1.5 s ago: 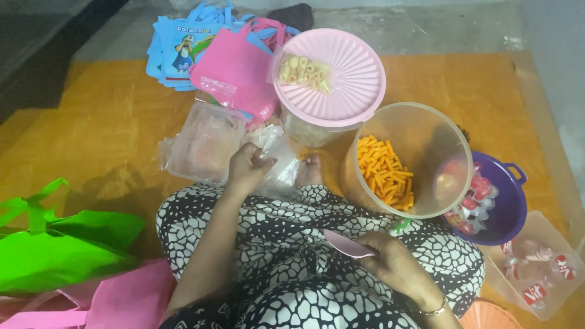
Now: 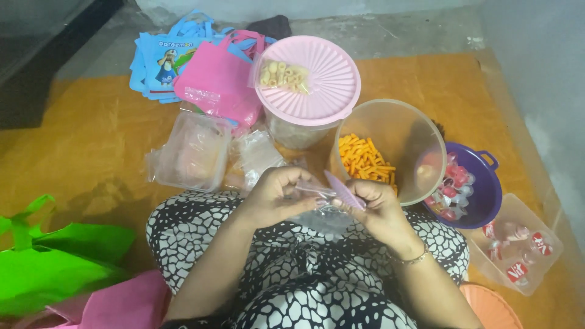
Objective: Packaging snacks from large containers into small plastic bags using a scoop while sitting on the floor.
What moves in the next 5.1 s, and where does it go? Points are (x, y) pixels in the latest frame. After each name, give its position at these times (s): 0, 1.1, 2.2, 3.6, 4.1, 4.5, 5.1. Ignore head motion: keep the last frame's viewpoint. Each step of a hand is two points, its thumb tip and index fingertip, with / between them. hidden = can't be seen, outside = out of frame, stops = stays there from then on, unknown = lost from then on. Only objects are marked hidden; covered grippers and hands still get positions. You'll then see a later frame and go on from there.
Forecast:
pink plastic scoop: (346, 191) (345, 197) (352, 199) (401, 137) (389, 150) (377, 161) (441, 141)
small clear plastic bag: (318, 208) (321, 227) (329, 212) (324, 180) (321, 174) (334, 163) (388, 140)
left hand: (322, 203)/(323, 195) (347, 205)/(332, 199) (329, 217)/(315, 216) (338, 205)/(326, 162) (338, 193)/(326, 153) (352, 185)/(340, 141) (397, 161)/(390, 117)
right hand: (334, 204)/(338, 208) (336, 213)/(342, 205) (351, 209)/(350, 207) (373, 136)/(390, 136) (365, 167)/(356, 162) (372, 158)/(367, 154) (452, 133)/(445, 129)

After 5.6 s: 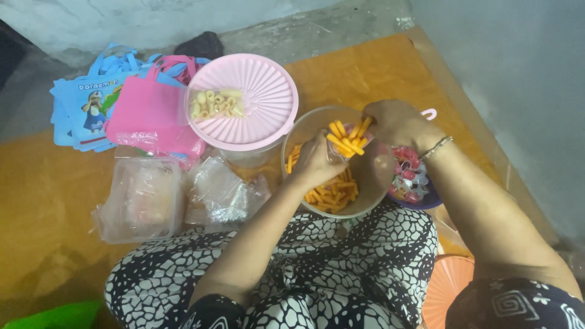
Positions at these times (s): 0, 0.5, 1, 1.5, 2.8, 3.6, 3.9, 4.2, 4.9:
pink plastic scoop: (379, 133) (368, 133) (370, 123) (365, 137) (331, 127) (333, 156) (332, 148) (345, 127) (385, 128)
small clear plastic bag: (335, 150) (326, 148) (330, 149) (327, 148) (326, 153) (335, 180) (333, 178) (341, 167) (354, 166)
left hand: (360, 162)/(342, 132) (342, 159)/(324, 131) (341, 157)/(323, 134) (342, 153)/(322, 129) (342, 150)/(332, 132) (327, 158)/(324, 150) (329, 167)/(324, 155) (330, 175)/(326, 163) (354, 154)/(345, 147)
right hand: (369, 128)/(360, 124) (349, 133)/(356, 138) (357, 124)/(354, 129) (358, 140)/(360, 133) (319, 148)/(331, 142) (343, 171)/(340, 163) (333, 176)/(339, 171) (346, 141)/(348, 145) (383, 142)/(377, 148)

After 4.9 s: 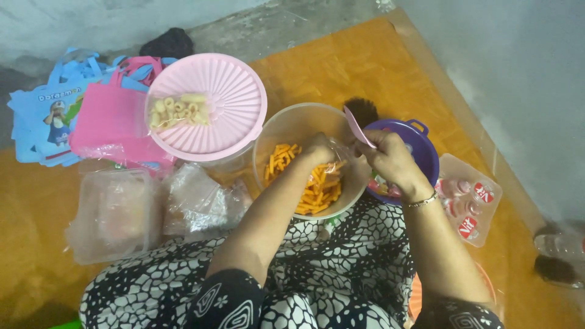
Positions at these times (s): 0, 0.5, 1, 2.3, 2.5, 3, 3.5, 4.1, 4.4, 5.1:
pink plastic scoop: (360, 129) (335, 133) (326, 141) (307, 178) (308, 194) (317, 149) (344, 144) (324, 168) (303, 161) (359, 113)
small clear plastic bag: (335, 166) (309, 169) (303, 168) (303, 189) (294, 195) (270, 178) (247, 180) (254, 188) (256, 182) (307, 146)
left hand: (337, 152)/(328, 144) (315, 159)/(321, 140) (304, 191)/(302, 171) (328, 197)/(297, 143) (319, 204)/(298, 165) (288, 197)/(261, 162) (265, 193)/(242, 165) (273, 203)/(252, 174) (275, 197)/(254, 170) (321, 159)/(300, 131)
right hand: (358, 144)/(353, 150) (319, 160)/(322, 141) (331, 160)/(324, 153) (323, 198)/(304, 181) (307, 215)/(298, 192) (324, 147)/(332, 147) (319, 157)/(326, 156) (335, 175)/(329, 171) (316, 162)/(312, 154) (380, 98)/(364, 106)

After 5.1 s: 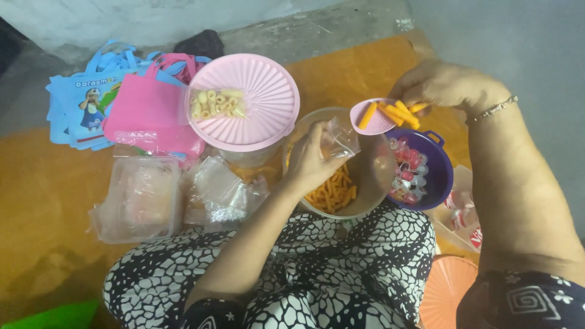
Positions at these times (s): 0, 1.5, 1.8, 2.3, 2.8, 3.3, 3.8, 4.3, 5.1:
pink plastic scoop: (388, 115) (355, 155) (355, 162) (332, 176) (347, 158) (395, 130) (384, 114) (386, 122) (359, 151)
small clear plastic bag: (337, 143) (316, 148) (315, 147) (310, 136) (293, 113) (338, 141) (334, 146) (325, 144) (317, 143)
left hand: (350, 155)/(332, 128) (320, 159)/(304, 134) (322, 156)/(304, 133) (325, 140)/(305, 122) (310, 121)/(280, 93) (341, 152)/(332, 125) (344, 154)/(329, 131) (331, 154)/(317, 128) (329, 152)/(305, 129)
right hand: (409, 102)/(392, 109) (326, 157)/(328, 152) (329, 167)/(326, 165) (333, 174)/(335, 173) (355, 147)/(344, 150) (413, 119)/(400, 126) (365, 123)/(365, 127) (364, 134)/(372, 127) (330, 183)/(324, 173)

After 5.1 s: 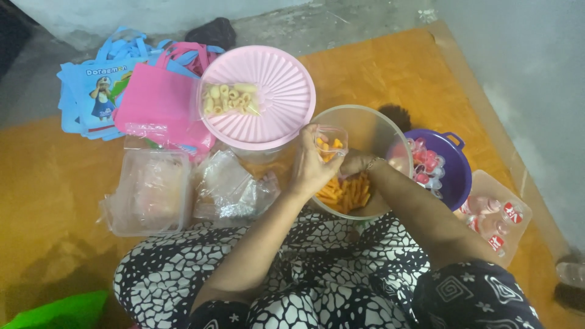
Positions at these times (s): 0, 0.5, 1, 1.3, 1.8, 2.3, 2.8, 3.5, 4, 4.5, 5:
pink plastic scoop: (373, 152) (357, 168) (374, 152) (416, 131) (397, 108) (399, 127) (393, 143) (372, 147) (342, 181) (353, 169) (430, 135)
small clear plastic bag: (329, 143) (336, 129) (319, 124) (347, 138) (345, 141) (341, 140) (340, 142) (331, 142) (331, 141) (330, 119) (348, 131)
left hand: (341, 154)/(317, 128) (356, 139)/(325, 103) (331, 137)/(304, 103) (348, 150)/(339, 114) (365, 147)/(341, 105) (354, 148)/(335, 118) (345, 154)/(331, 113) (342, 152)/(313, 115) (343, 152)/(313, 115) (343, 126)/(309, 89) (357, 141)/(339, 102)
right hand: (339, 182)/(333, 170) (347, 170)/(352, 172) (377, 140)/(368, 139) (432, 118)/(416, 125) (376, 118)/(371, 121) (384, 129)/(374, 124) (371, 147)/(367, 137) (342, 149)/(344, 145) (341, 183)/(336, 173) (357, 162)/(352, 162) (442, 120)/(426, 128)

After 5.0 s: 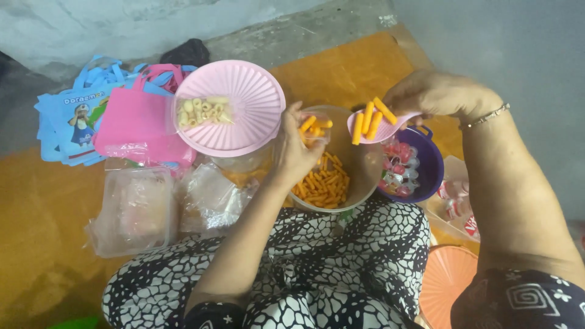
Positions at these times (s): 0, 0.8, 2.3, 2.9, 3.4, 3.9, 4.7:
pink plastic scoop: (382, 124) (368, 119) hidden (403, 176) stops
small clear plastic bag: (314, 130) (313, 138) (325, 149) (323, 161) (319, 166) (316, 167) (307, 177)
left hand: (324, 139)/(302, 104) (325, 147)/(305, 113) (333, 160)/(307, 118) (329, 169)/(308, 121) (321, 195)/(319, 164) (325, 198)/(320, 155) (324, 192)/(319, 158)
right hand: (394, 110)/(383, 120) (354, 126)/(343, 114) (339, 150)/(352, 139) (328, 166)/(320, 150) (335, 171)/(333, 148) (323, 150)/(323, 144) (327, 173)/(321, 162)

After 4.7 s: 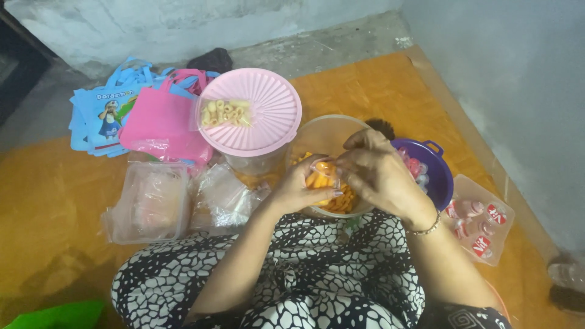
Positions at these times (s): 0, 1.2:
right hand: (342, 175)/(338, 165) (324, 196)/(322, 181)

